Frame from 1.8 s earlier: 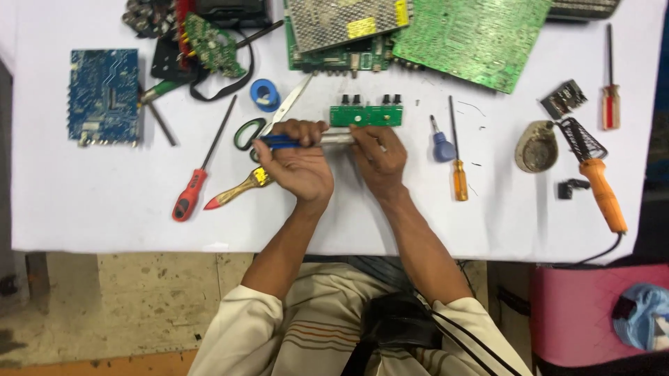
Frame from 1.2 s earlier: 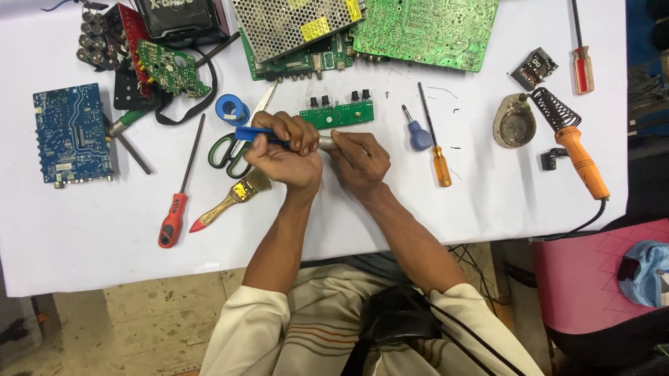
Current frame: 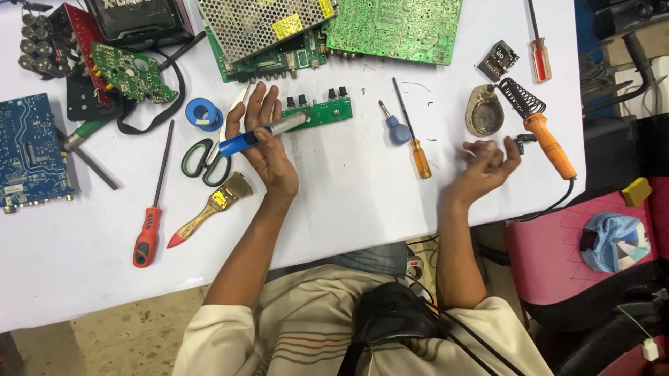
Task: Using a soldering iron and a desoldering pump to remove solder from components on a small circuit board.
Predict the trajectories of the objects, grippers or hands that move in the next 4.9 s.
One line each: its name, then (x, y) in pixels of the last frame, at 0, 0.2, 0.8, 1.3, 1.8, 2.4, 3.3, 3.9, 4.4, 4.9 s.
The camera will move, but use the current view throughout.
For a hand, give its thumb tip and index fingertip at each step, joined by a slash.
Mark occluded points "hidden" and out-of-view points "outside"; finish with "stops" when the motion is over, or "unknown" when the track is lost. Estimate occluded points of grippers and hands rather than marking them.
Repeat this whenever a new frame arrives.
blue and silver desoldering pump: (261, 134) (265, 137) (268, 134) (271, 135) (264, 131) (287, 136) (296, 138) (295, 138) (297, 139) (302, 141)
stubby blue screwdriver: (396, 127) (396, 127) (396, 127) (396, 127) (395, 111) (367, 110) (354, 113) stops
yellow-handled screwdriver: (416, 144) (416, 144) (413, 145) (407, 123) (416, 141) stops
left hand: (257, 133)/(241, 108) (268, 134)/(242, 105) (269, 132)/(232, 104) (273, 133)/(242, 102) (263, 127)/(261, 108) (301, 131)/(286, 114) (312, 129)/(297, 117) (310, 129)/(300, 120) (309, 132)/(303, 128) (315, 137)/(308, 125)
right hand: (493, 146)/(508, 141) (491, 143)/(512, 140) (410, 153)/(427, 141) (388, 147)/(406, 125) (387, 118)/(402, 101) (360, 116)/(369, 97) (344, 115)/(358, 91) (341, 113)/(353, 91) stops

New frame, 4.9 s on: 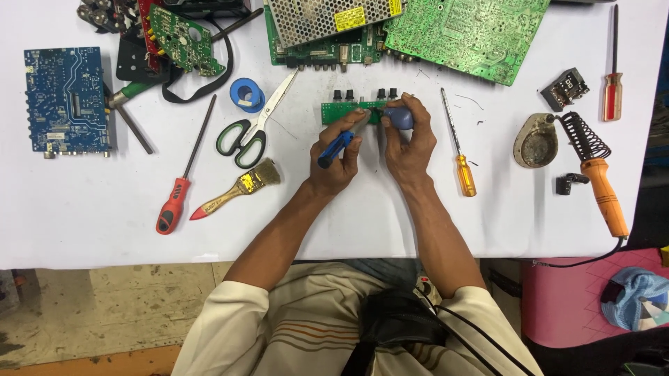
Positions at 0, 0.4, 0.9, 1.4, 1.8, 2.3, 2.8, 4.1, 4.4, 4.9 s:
blue and silver desoldering pump: (344, 139) (342, 140) (335, 142) (354, 153) (353, 161) (324, 131) (326, 124) (337, 138) stops
stubby blue screwdriver: (396, 117) (398, 116) (405, 118) (378, 197) (375, 195) (441, 108) (418, 108) (401, 112) stops
left hand: (358, 136)/(353, 123) (358, 137)/(352, 123) (343, 139)/(344, 122) (367, 153)/(364, 143) (372, 158)/(359, 141) (333, 126)/(339, 122) (333, 122)/(340, 107) (351, 134)/(350, 124) stops
right hand: (387, 116)/(405, 96) (389, 115)/(407, 95) (386, 119)/(420, 92) (352, 205)/(378, 178) (353, 204)/(373, 178) (427, 108)/(442, 91) (408, 109)/(425, 94) (387, 113)/(405, 98) stops

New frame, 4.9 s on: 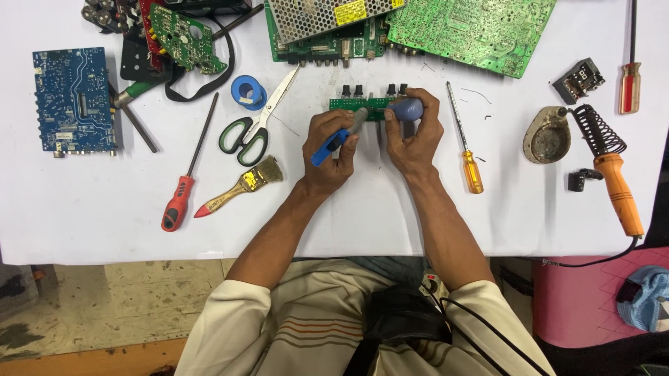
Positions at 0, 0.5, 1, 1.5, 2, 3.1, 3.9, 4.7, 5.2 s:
stubby blue screwdriver: (405, 109) (402, 107) (398, 107) (399, 107) (391, 107) stops

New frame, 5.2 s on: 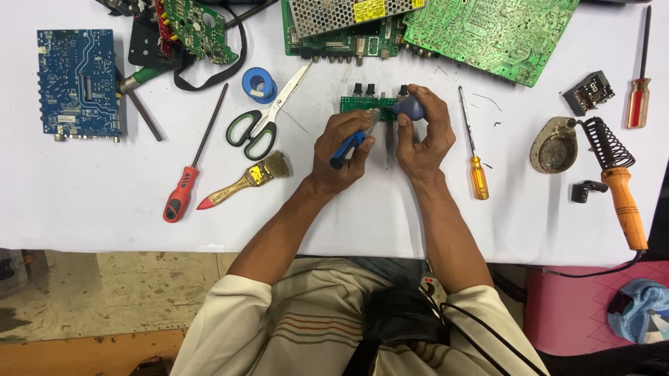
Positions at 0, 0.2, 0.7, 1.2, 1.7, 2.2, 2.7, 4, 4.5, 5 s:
blue and silver desoldering pump: (355, 138) (354, 137) (355, 137) (344, 134) (349, 135) (346, 134) (346, 153) (329, 143) (327, 124) (341, 108)
stubby blue screwdriver: (408, 108) (409, 107) (409, 108) (406, 111) (407, 109) (405, 109) (358, 191) (448, 89) (413, 96) (408, 102)
left hand: (373, 137)/(370, 124) (371, 135)/(369, 123) (372, 136)/(371, 124) (358, 132)/(356, 120) (363, 133)/(360, 122) (361, 130)/(360, 120) (361, 150)/(356, 148) (349, 144)/(344, 138) (343, 122)/(338, 114) (355, 108)/(359, 100)
right hand: (406, 113)/(420, 90) (405, 113)/(421, 90) (402, 115)/(421, 93) (399, 116)/(420, 98) (400, 114)/(420, 95) (398, 114)/(418, 95) (345, 198)/(334, 161) (430, 95)/(468, 63) (399, 100)/(424, 79) (392, 102)/(420, 79)

